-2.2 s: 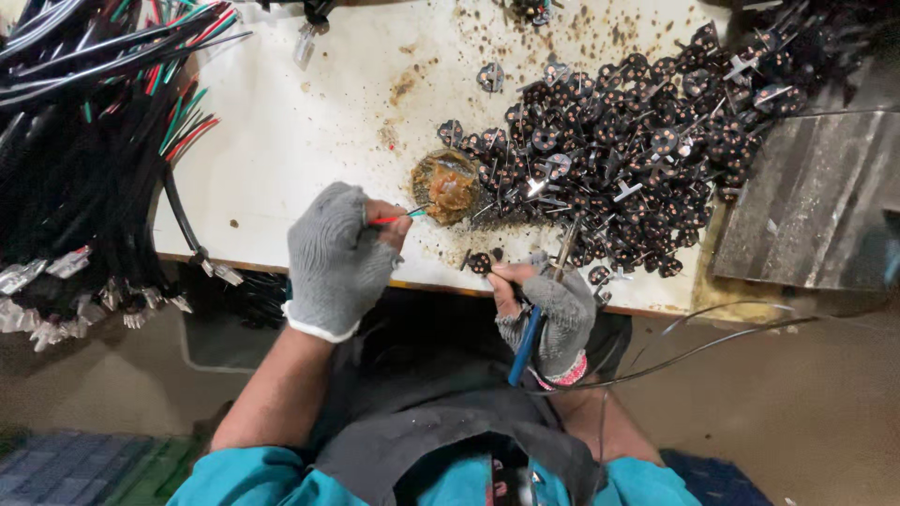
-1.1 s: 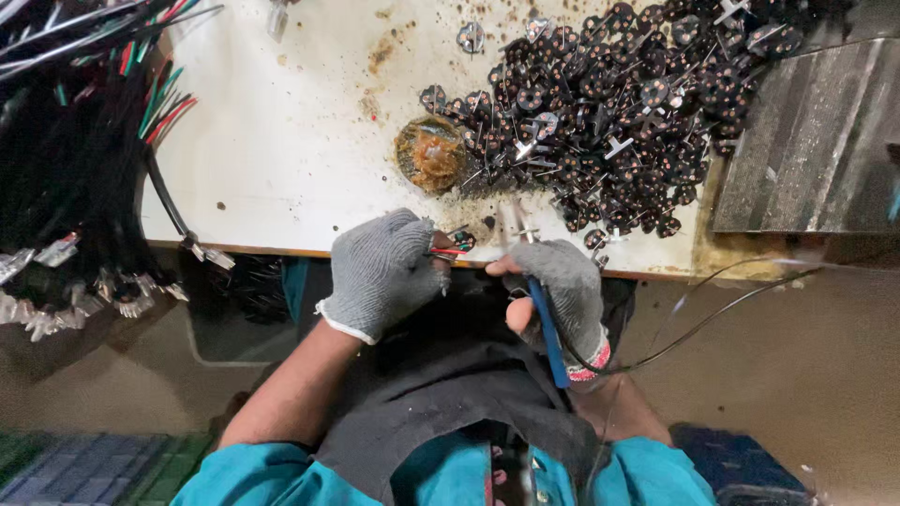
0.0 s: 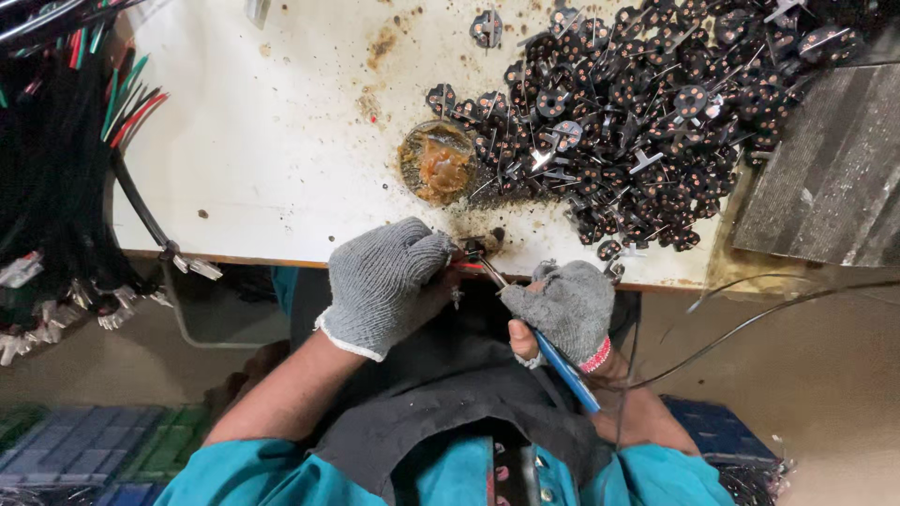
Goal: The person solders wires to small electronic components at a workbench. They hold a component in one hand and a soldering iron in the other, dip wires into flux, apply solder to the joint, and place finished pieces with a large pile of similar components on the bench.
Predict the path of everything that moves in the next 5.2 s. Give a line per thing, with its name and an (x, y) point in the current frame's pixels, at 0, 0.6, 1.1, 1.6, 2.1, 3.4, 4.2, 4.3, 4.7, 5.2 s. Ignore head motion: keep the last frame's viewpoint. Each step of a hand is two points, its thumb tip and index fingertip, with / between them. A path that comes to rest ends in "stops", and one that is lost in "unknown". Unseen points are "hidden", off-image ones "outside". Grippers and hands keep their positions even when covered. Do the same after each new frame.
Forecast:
blue-handled soldering iron: (530, 326) (514, 323) (517, 319) (523, 314) (558, 298) (556, 278) (547, 276) (549, 276) (549, 278) (559, 274)
black cable with red and green wires: (456, 261) (456, 256) (458, 255) (457, 250) (457, 247) (451, 254) (452, 261) (452, 261) (451, 258) (363, 157)
round black component with metal bracket: (474, 249) (472, 243) (472, 244) (472, 240) (474, 238) (460, 219) (469, 220) (469, 220) (455, 207) (367, 100)
left hand: (456, 276)/(438, 265) (456, 275)/(442, 260) (457, 271)/(443, 256) (456, 262)/(443, 253) (460, 257)/(443, 250) (450, 260)/(441, 253) (461, 277)/(458, 265) (465, 275)/(457, 265) (469, 270)/(452, 264) (395, 164)/(376, 161)
right hand: (512, 323)/(509, 301) (494, 305)/(509, 323) (503, 308)/(494, 295) (494, 284)/(510, 319) (509, 304)/(523, 271) (479, 292)/(501, 263) (482, 270)/(492, 270) (482, 269)/(498, 269) (487, 262)/(498, 259) (502, 240)/(533, 235)

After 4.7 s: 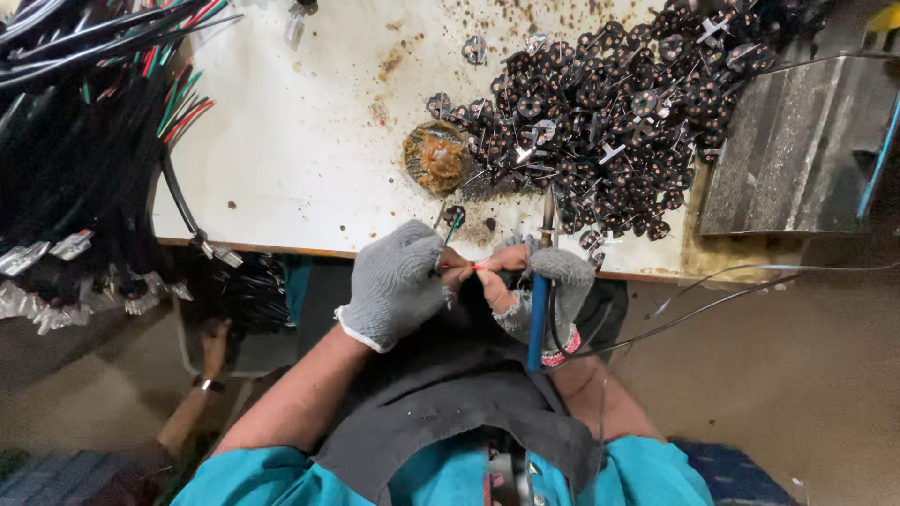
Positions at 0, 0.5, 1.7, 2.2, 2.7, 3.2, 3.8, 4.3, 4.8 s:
blue-handled soldering iron: (541, 281) (549, 270) (541, 261) (539, 272) (501, 269) (503, 273) (522, 301) (522, 319) (513, 330)
black cable with red and green wires: (450, 264) (371, 168) (352, 194) (435, 277) (439, 244) (441, 243) (443, 241) (450, 245) (453, 246)
round black component with metal bracket: (453, 216) (376, 119) (360, 139) (471, 254) (457, 242) (458, 244) (459, 237) (463, 242) (465, 243)
left hand: (466, 275)/(450, 269) (399, 175)/(382, 172) (387, 210)/(370, 207) (453, 307)/(442, 299) (445, 259)/(434, 252) (447, 256)/(438, 246) (450, 248)/(438, 241) (455, 249)/(445, 246) (456, 254)/(446, 248)
right hand: (483, 268)/(493, 264) (495, 241)/(523, 236) (489, 241)/(499, 239) (466, 264)/(487, 242) (462, 244)/(466, 239) (460, 255)/(469, 239) (479, 308)/(495, 256) (498, 304)/(492, 284) (484, 304)/(499, 322)

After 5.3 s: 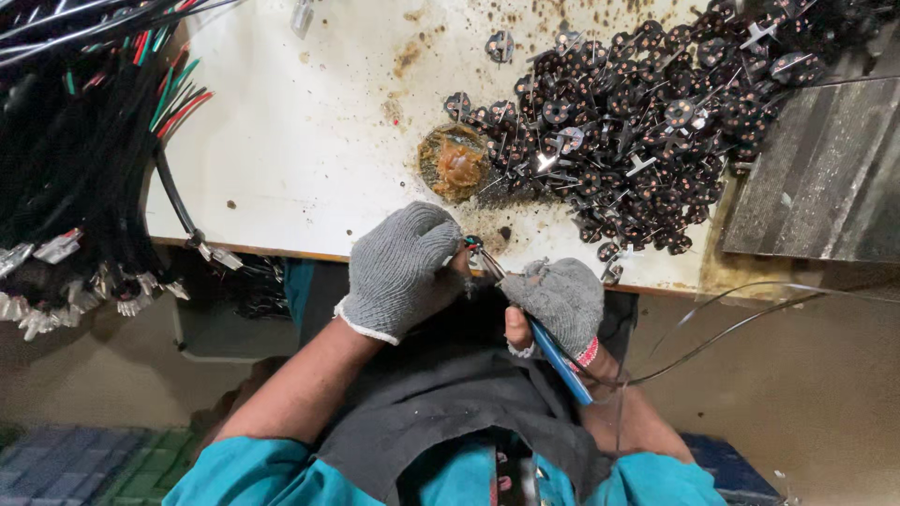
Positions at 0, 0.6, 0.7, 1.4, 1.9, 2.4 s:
blue-handled soldering iron: (532, 323) (518, 329) (519, 331) (644, 339) (583, 311) (551, 290)
round black component with metal bracket: hidden hidden hidden hidden (533, 277) (511, 253)
right hand: (510, 307)/(506, 286) (499, 310)/(495, 300) (490, 310)/(501, 320) (584, 308)/(602, 289) (541, 281)/(556, 277) (519, 260)/(525, 253)

